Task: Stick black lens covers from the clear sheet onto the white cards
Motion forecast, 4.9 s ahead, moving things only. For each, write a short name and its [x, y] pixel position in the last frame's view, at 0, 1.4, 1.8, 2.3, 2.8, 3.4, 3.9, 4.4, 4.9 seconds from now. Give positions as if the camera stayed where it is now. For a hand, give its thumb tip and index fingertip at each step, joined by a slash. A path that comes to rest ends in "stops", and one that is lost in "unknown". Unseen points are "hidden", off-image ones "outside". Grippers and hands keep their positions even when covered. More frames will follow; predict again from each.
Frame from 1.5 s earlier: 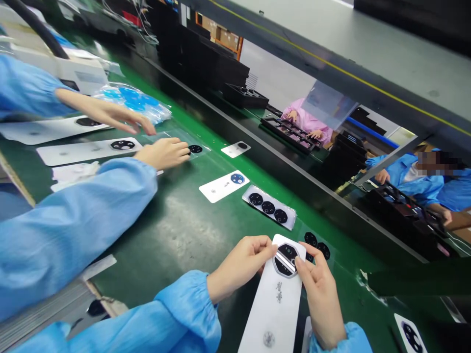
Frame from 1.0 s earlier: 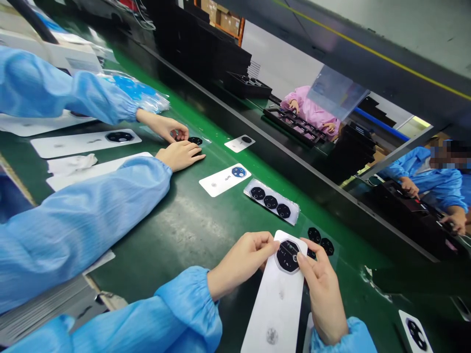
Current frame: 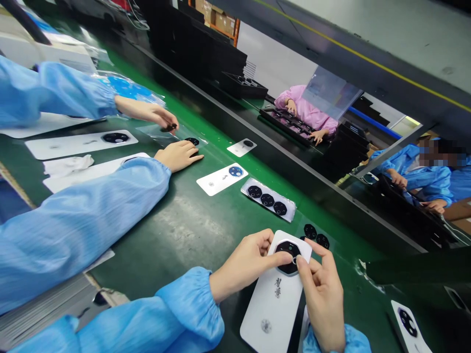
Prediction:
white card: hidden [379, 233] [389, 251] stops
white card: hidden outside outside [287, 352] [278, 347] [278, 328] [288, 305] [291, 305] [289, 331]
black round lens cover: hidden [313, 247] [312, 247] [313, 248] [313, 251] [313, 250] [325, 251] [329, 256] [316, 293]
left hand: [290, 251]/[276, 255] outside/[334, 319] outside/[312, 280] [293, 325]/[287, 262] [289, 315]/[289, 266] [283, 299]/[285, 258] [279, 280]/[263, 254] [283, 279]/[264, 255] [287, 297]/[286, 261]
right hand: [300, 257]/[304, 246] [346, 218]/[346, 215] [305, 237]/[306, 233] [305, 241]/[307, 234] [307, 254]/[307, 239] [309, 255]/[311, 243] [320, 257]/[322, 243] [326, 266]/[326, 246] [314, 304]/[310, 271]

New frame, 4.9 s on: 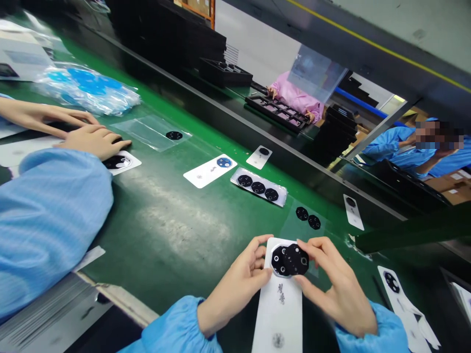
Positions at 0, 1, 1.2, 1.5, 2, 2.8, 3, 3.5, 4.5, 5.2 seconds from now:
white card: [280, 299] [277, 305] [277, 304] [276, 303] [267, 305] [263, 311] [262, 311] [257, 301] [257, 299] [263, 309]
black round lens cover: [296, 260] [287, 266] [287, 265] [287, 265] [285, 270] [284, 277] [283, 276] [262, 261] [264, 260] [280, 274]
left hand: [276, 271]/[276, 241] [276, 276]/[281, 245] [276, 275]/[281, 245] [275, 273]/[281, 243] [273, 262]/[280, 246] [274, 262]/[280, 251] [274, 261]/[279, 249] [261, 249]/[263, 240] [263, 250]/[264, 237] [282, 276]/[277, 242]
right hand: [301, 274]/[297, 246] [293, 279]/[288, 254] [292, 279]/[288, 254] [289, 277]/[287, 254] [284, 279]/[286, 260] [280, 287]/[288, 268] [280, 285]/[285, 263] [283, 281]/[282, 255] [296, 260]/[292, 248] [297, 270]/[293, 274]

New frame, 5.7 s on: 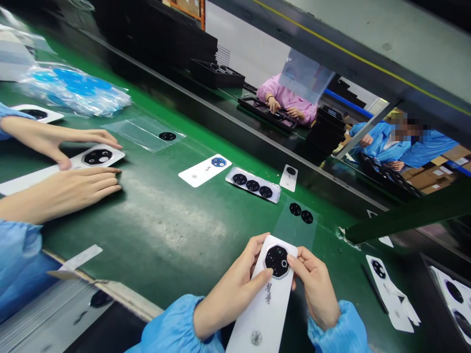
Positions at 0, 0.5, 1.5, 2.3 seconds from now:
white card: [265, 299] [268, 306] [284, 295] [272, 294]
left hand: [275, 267]/[271, 238] [277, 253]/[273, 253] [270, 244]/[269, 234] [281, 267]/[273, 229]
right hand: [288, 254]/[287, 264] [285, 255]/[290, 268] [284, 251]/[279, 251] [282, 264]/[291, 235]

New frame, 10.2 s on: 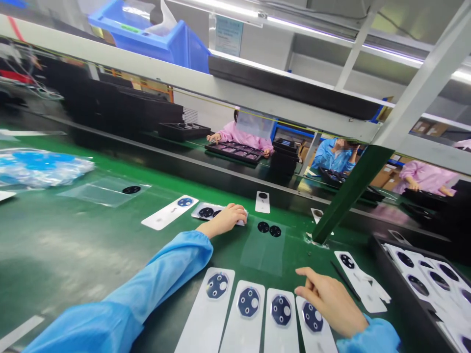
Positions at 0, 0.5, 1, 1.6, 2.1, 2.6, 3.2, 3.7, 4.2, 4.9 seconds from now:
clear sheet with six black lens covers: [219, 214] [219, 214] [219, 214] [219, 214] [219, 214] [219, 214] [218, 216] [214, 205] [266, 214] [289, 255]
left hand: [245, 225]/[249, 218] [245, 227]/[250, 221] [250, 224]/[246, 223] [246, 216]/[242, 222] [234, 217]/[236, 210] [230, 236]/[231, 229] [233, 239]/[234, 231] [234, 238]/[237, 228] [231, 200]/[240, 199] [302, 223]/[301, 224]
right hand: [299, 286]/[295, 278] [293, 297]/[288, 291] [294, 309]/[291, 295] [296, 302]/[292, 287] [240, 221]/[241, 222] [242, 216]/[241, 218] [236, 212]/[238, 210] [229, 195]/[230, 193] [276, 196]/[280, 198] [308, 226]/[310, 229]

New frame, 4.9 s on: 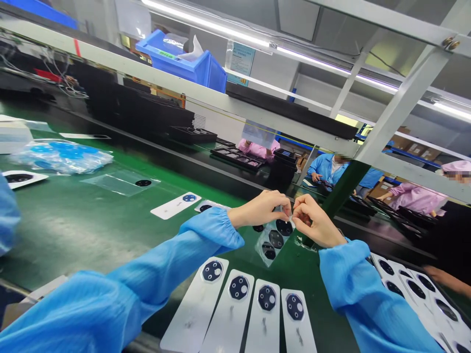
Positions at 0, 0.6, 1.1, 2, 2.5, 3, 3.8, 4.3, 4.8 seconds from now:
clear sheet with six black lens covers: [274, 238] [263, 230] [285, 213] [290, 247] [279, 252] [277, 253] stops
clear sheet with a few black lens covers: hidden hidden hidden [253, 238] [249, 236] [253, 217] stops
left hand: [288, 218]/[288, 218] [283, 206]/[279, 209] [283, 194]/[281, 189] [250, 249]/[257, 235] [253, 240]/[255, 231] [267, 235]/[269, 229] [294, 226]/[292, 224] [292, 228]/[291, 229] [291, 229]/[290, 228]
right hand: [293, 221]/[294, 223] [284, 218]/[293, 217] [303, 203]/[305, 205] [297, 238]/[296, 239] [286, 241]/[286, 241] [289, 233]/[289, 232] [291, 230]/[291, 229] stops

